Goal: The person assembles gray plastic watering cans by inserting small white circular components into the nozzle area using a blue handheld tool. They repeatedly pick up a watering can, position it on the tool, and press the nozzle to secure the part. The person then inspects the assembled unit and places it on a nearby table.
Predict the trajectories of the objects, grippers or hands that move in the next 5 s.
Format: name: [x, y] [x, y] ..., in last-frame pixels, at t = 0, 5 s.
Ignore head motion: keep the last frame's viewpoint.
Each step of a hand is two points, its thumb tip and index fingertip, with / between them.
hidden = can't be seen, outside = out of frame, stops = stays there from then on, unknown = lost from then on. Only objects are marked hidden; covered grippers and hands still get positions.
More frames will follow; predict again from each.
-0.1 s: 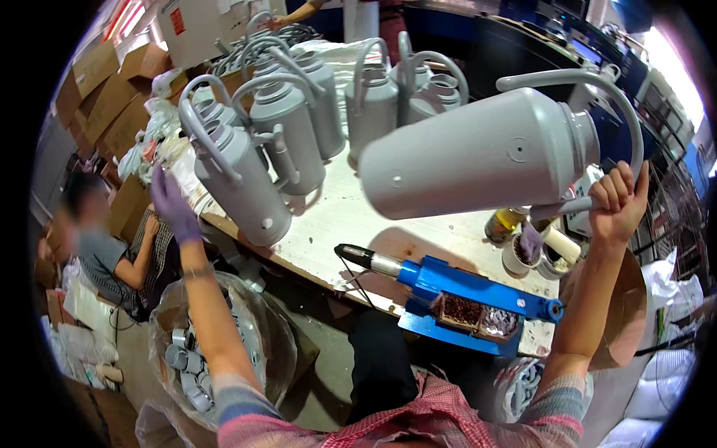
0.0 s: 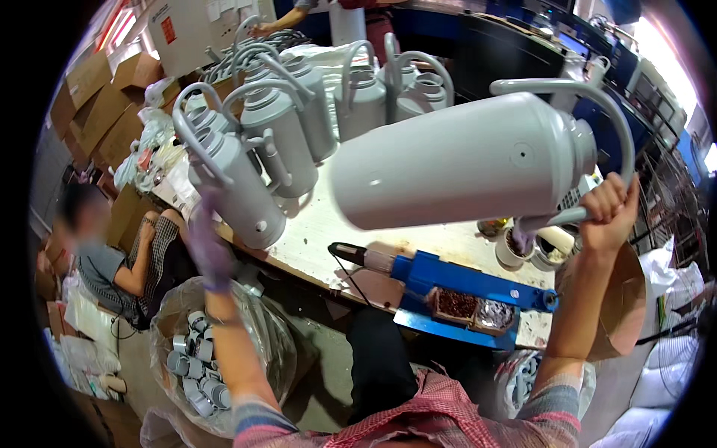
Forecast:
gray plastic jug body with carry handle: [459, 162] [573, 328]
left hand: [204, 226]/[215, 203] [560, 291]/[563, 270]
right hand: [640, 166]/[629, 194] [633, 339]/[627, 332]

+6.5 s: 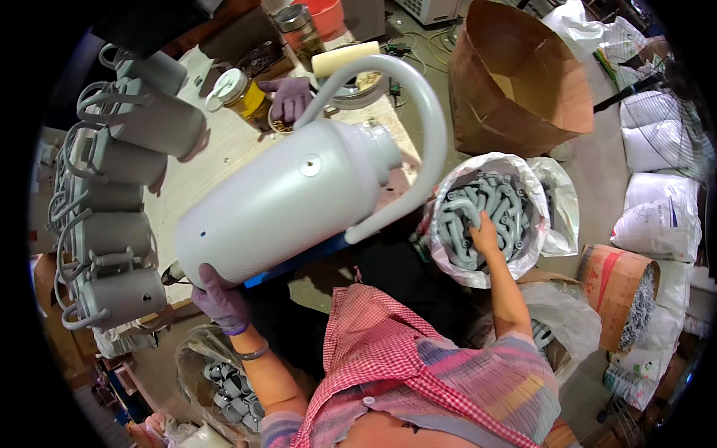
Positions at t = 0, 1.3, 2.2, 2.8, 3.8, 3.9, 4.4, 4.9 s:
gray plastic jug body with carry handle: [286, 202] [274, 210] [264, 213] [273, 207] [258, 221] [250, 223] [425, 190] [428, 200]
gray plastic side handle: [462, 209] [206, 144] [210, 159] [222, 151] [209, 171] [206, 166] [483, 118] [498, 154]
left hand: [196, 270]/[206, 254] [223, 248]/[228, 239] [227, 251]/[230, 246] [232, 249]/[234, 241] [230, 250]/[233, 239] [210, 268]/[205, 253] [285, 222]/[280, 215] [269, 234]/[266, 227]
right hand: [470, 229]/[474, 223] [198, 157]/[247, 151] [207, 170]/[253, 164] [213, 163]/[260, 158] [193, 206]/[224, 162] [192, 185]/[217, 149] [468, 118]/[467, 117] [497, 167]/[492, 155]

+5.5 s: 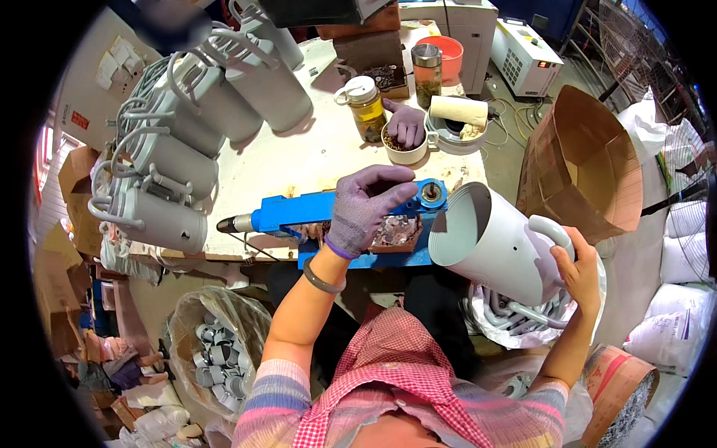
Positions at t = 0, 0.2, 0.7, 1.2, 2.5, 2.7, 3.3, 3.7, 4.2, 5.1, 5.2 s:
gray plastic jug body with carry handle: [496, 243] [498, 241] [503, 244] [502, 244] [494, 249] [495, 256] [507, 221] [456, 187] [458, 198] [443, 194] [447, 194]
gray plastic side handle: [558, 235] [561, 237] [559, 241] [560, 242] [554, 248] [554, 245] [552, 188] [466, 134] [461, 164] [464, 174] [463, 173]
small silver washer: hidden hidden hidden hidden [376, 212] [429, 183] [433, 183] hidden hidden hidden hidden
left hand: [411, 190]/[407, 176] [411, 181]/[409, 164] [427, 171]/[420, 143] [428, 176]/[419, 149] [376, 219]/[376, 205] [423, 194]/[423, 177] [427, 191]/[421, 162] [400, 194]/[406, 201] [404, 188]/[417, 204] [414, 197]/[427, 207] [414, 196]/[427, 208]
right hand: [553, 249]/[556, 235] [555, 251]/[558, 236] [553, 253]/[556, 237] [553, 254]/[556, 237] [549, 253]/[551, 254] [551, 250]/[555, 260] [545, 189]/[551, 196] [445, 140]/[479, 143] [440, 157]/[473, 166] [445, 176]/[479, 175] [443, 174]/[478, 173]

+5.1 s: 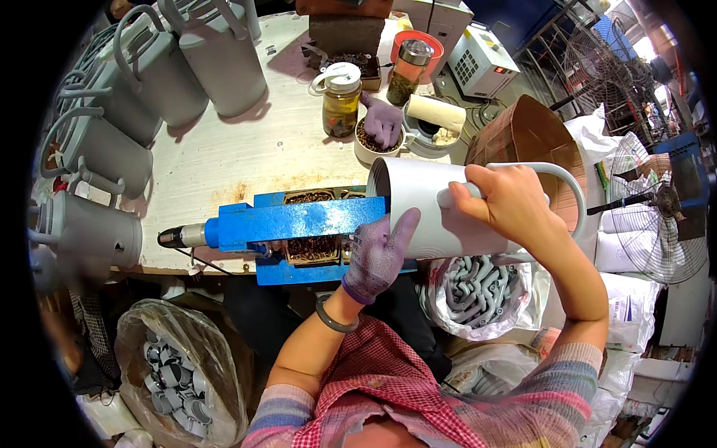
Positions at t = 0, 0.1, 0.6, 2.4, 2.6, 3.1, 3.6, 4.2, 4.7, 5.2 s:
gray plastic jug body with carry handle: [446, 209] [449, 210] [486, 272] [284, 343] [295, 365] [271, 361] [238, 361] [160, 428] [112, 238] [123, 202]
gray plastic side handle: [470, 192] [467, 188] [517, 234] [228, 295] [225, 298] [185, 296] [160, 310] [134, 249] [121, 194] [120, 158]
gray round threaded base cap: hidden hidden hidden [423, 334] [380, 356] [386, 331] [322, 326] [205, 306] [145, 286] [145, 252]
left hand: [416, 212]/[421, 219] [416, 211]/[421, 221] [374, 308]/[372, 275] [223, 395]/[217, 378] [240, 389]/[228, 371] [185, 409]/[174, 393] [179, 418]/[166, 407] outside/[123, 446] [61, 214]/[56, 205] [59, 166]/[53, 160]
right hand: [454, 193]/[482, 193] [452, 190]/[482, 190] [545, 246]/[526, 260] [431, 360]/[425, 333] [384, 396]/[391, 358] [382, 397]/[374, 343] [358, 370]/[329, 333] outside/[99, 383] [106, 68]/[138, 27] outside

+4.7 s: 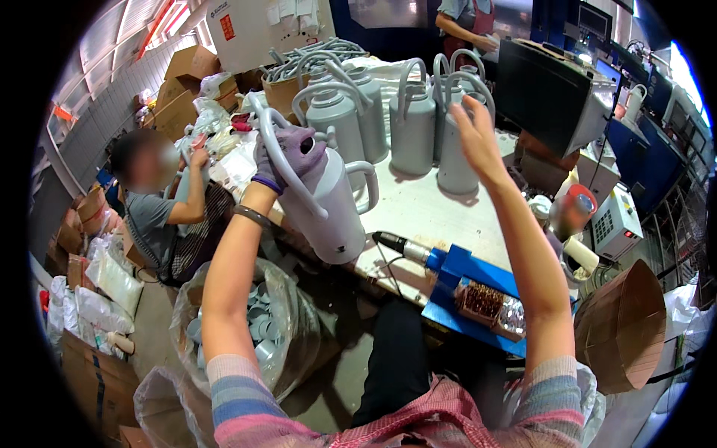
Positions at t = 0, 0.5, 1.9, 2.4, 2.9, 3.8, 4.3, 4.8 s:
gray plastic jug body with carry handle: [322, 202] [340, 189] stops
gray plastic jug body with carry handle: [459, 151] [469, 154] [571, 384] [569, 376] [561, 375] [574, 378] [571, 387] [567, 381]
gray plastic side handle: [371, 183] [373, 161] stops
gray round threaded base cap: [345, 252] [353, 232] hidden hidden hidden hidden hidden hidden
left hand: [318, 146]/[308, 135] [321, 114]/[316, 104] [477, 301]/[478, 293] [569, 304]/[572, 293] [574, 303]/[576, 295] [572, 302]/[577, 281] [501, 317]/[499, 311] [570, 299]/[579, 291]
right hand: [450, 107]/[462, 96] [489, 99]/[493, 111] [597, 433]/[592, 423] [590, 423]/[584, 414] [586, 420]/[580, 411] [591, 422]/[586, 413] [589, 430]/[584, 421] [593, 428]/[589, 419]

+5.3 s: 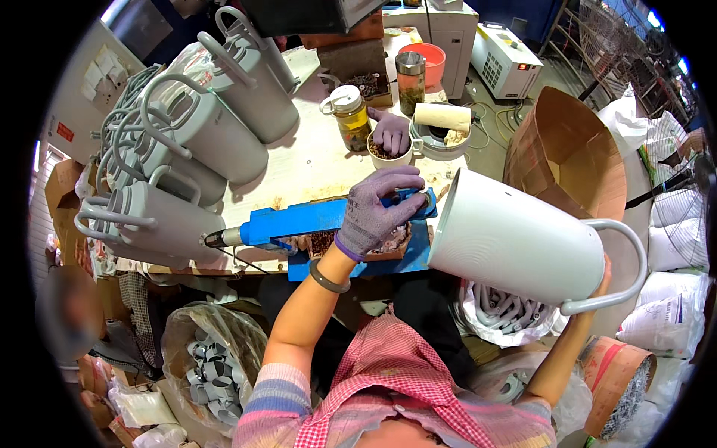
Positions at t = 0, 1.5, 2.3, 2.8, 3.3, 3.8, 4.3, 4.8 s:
gray plastic jug body with carry handle: [515, 239] [366, 215] [368, 207] [361, 213] [363, 213] [359, 212] [348, 214] [367, 210]
gray plastic side handle: hidden hidden [519, 307] [453, 71] [331, 133] [334, 153] [332, 163] [355, 145]
left hand: [419, 199]/[419, 177] [270, 241]/[279, 230] [276, 229]/[282, 223] [297, 229]/[299, 225] [306, 228]/[309, 227] [309, 234]/[311, 231] [310, 233]/[312, 232] [281, 255]/[278, 240]
right hand: [604, 260]/[595, 249] [477, 288]/[484, 294] [514, 305]/[521, 297] [487, 84]/[461, 119] [311, 131]/[351, 157] [314, 154]/[341, 170] [308, 164]/[349, 179] [335, 158]/[348, 156]

